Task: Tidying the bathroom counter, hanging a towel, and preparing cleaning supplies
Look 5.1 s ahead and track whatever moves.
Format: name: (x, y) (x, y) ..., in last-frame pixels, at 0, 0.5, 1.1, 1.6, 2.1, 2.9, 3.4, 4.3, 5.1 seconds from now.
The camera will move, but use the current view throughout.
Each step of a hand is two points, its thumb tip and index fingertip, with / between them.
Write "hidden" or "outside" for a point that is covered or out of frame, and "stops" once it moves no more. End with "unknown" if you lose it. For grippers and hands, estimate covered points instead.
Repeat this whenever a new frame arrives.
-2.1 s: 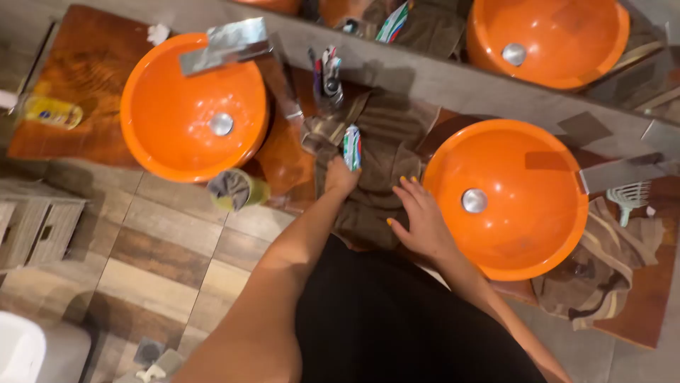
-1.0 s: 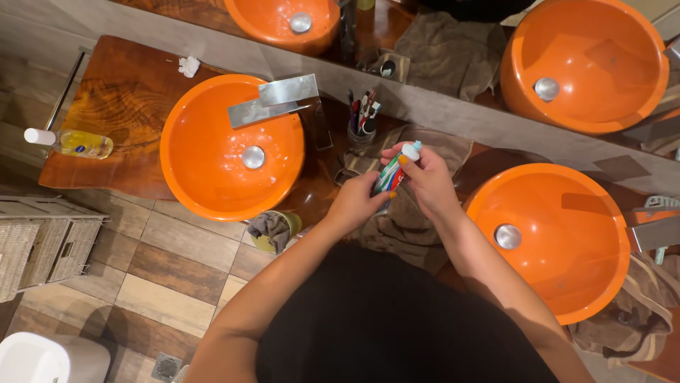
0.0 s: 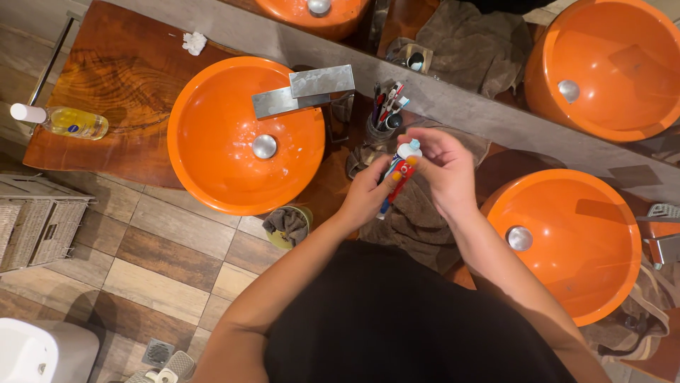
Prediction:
toothpaste tube: (399, 176) (448, 189) (551, 227) (482, 191) (383, 106) (393, 104) (389, 104) (394, 108) (394, 108)
left hand: (400, 171)/(402, 167) (455, 185)/(453, 183) (566, 241)/(545, 226) (493, 198)/(490, 176) (380, 114)/(383, 98) (393, 107)/(386, 96) (373, 141)/(366, 119) (432, 174)/(434, 153) outside
right hand: (401, 158)/(409, 128) (466, 166)/(479, 151) (557, 222)/(570, 219) (546, 237)/(552, 239) (544, 238)/(535, 211) (400, 140)/(407, 117) (381, 111)/(391, 99) (451, 160)/(454, 155) (674, 282)/(679, 283)

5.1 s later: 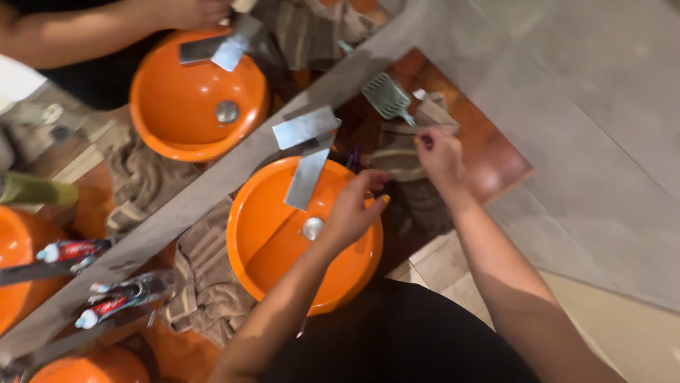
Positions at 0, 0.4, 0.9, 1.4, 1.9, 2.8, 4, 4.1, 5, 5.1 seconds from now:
mint green hairbrush: (388, 98) (389, 98) (409, 101) outside outside outside outside outside outside hidden
left hand: (386, 198)/(385, 177) (364, 192)/(361, 173) (330, 232)/(331, 214) outside outside outside outside outside outside outside
right hand: (417, 139)/(419, 136) (405, 127)/(414, 116) (456, 116)/(460, 109) outside outside outside outside outside outside outside

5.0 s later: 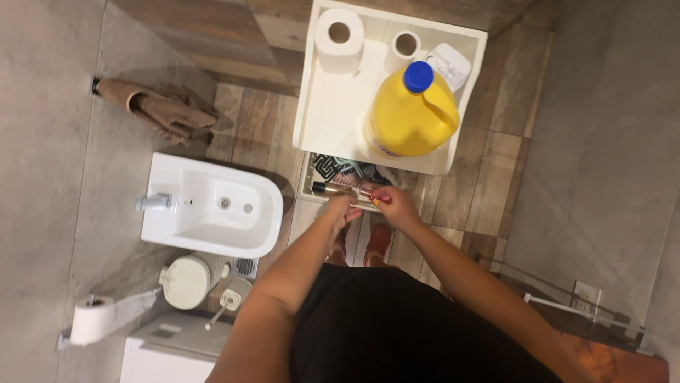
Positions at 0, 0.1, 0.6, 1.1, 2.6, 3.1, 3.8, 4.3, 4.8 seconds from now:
white wicker drawer: (359, 186) (359, 180) (366, 164) stops
left hand: (356, 202)/(352, 198) (355, 191)/(351, 184) (423, 264)/(431, 246) outside outside outside outside outside outside
right hand: (373, 205)/(373, 194) (372, 205)/(370, 194) (429, 256)/(429, 243) outside outside outside outside outside outside

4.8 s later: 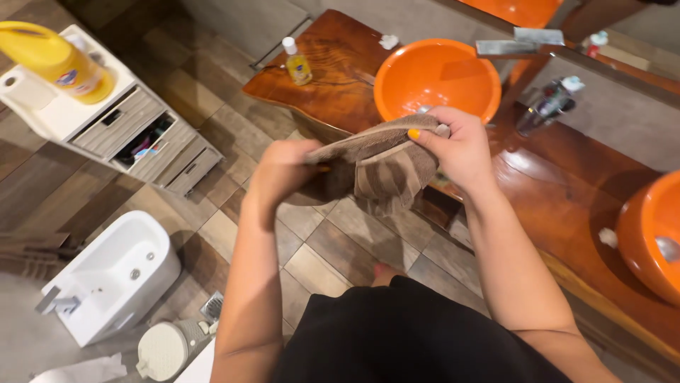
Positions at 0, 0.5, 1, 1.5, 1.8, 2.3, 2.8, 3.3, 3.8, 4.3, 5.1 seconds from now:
brown striped towel: (367, 165) (323, 123) (236, 94) outside outside outside outside (276, 13) (290, 44) stops
left hand: (321, 167)/(327, 156) (289, 96)/(285, 85) (242, 89)/(214, 53) outside (156, 12)/(158, 1) (209, 6)/outside outside (268, 40)/(270, 38) (289, 65)/(287, 76) (283, 50)/(282, 64) (254, 69)/(257, 72)
right hand: (408, 131)/(416, 126) (349, 112)/(350, 82) (236, 81)/(226, 71) outside outside outside outside (321, 2)/(323, 2) (293, 63)/(298, 51) (305, 62)/(312, 65) (313, 45)/(318, 51)

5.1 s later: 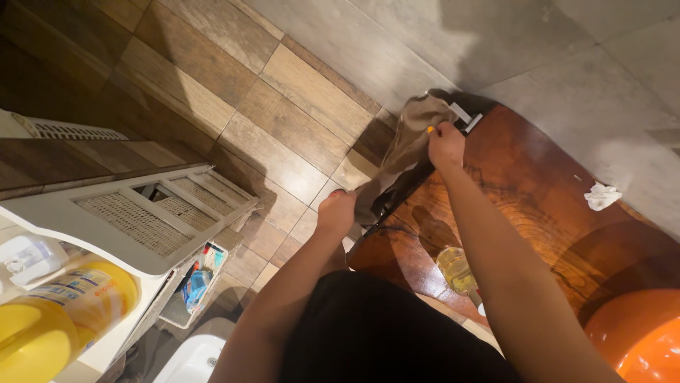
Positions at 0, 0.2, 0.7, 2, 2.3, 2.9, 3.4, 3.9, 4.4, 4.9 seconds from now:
brown striped towel: (402, 154) (398, 153) (428, 186) hidden hidden hidden hidden hidden hidden hidden
left hand: (347, 206)/(349, 206) (358, 197)/(358, 204) (476, 221)/(482, 217) outside outside outside outside outside outside outside
right hand: (431, 131)/(435, 134) (411, 154)/(416, 155) (507, 205)/(513, 192) outside outside outside outside outside outside outside

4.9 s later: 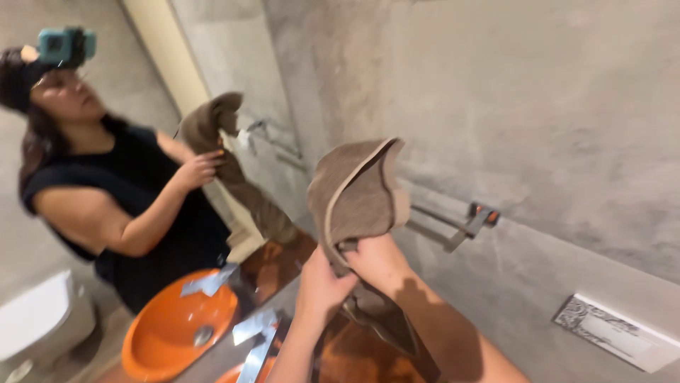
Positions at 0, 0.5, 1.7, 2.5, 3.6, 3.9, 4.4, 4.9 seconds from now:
brown striped towel: (359, 218) (387, 246) (404, 263) (406, 247) (435, 269) stops
small lilac and white brush: (344, 309) (344, 309) (344, 309) (344, 309) (338, 323) (340, 333) (345, 356) hidden
small purple tool: (306, 353) (306, 353) (306, 353) (306, 353) (306, 353) (305, 351) (377, 347) outside
left hand: (361, 271)/(344, 247) (364, 140)/(349, 126) (327, 151)/(316, 157) (387, 186)/(374, 176) (313, 372)/(311, 364) (311, 376)/(308, 369) outside/(321, 382) outside
right hand: (379, 241)/(375, 216) (403, 171)/(398, 159) (514, 201)/(510, 204) (462, 223)/(463, 218) (354, 322)/(352, 316) (327, 364)/(319, 364) (358, 362)/(360, 359) outside

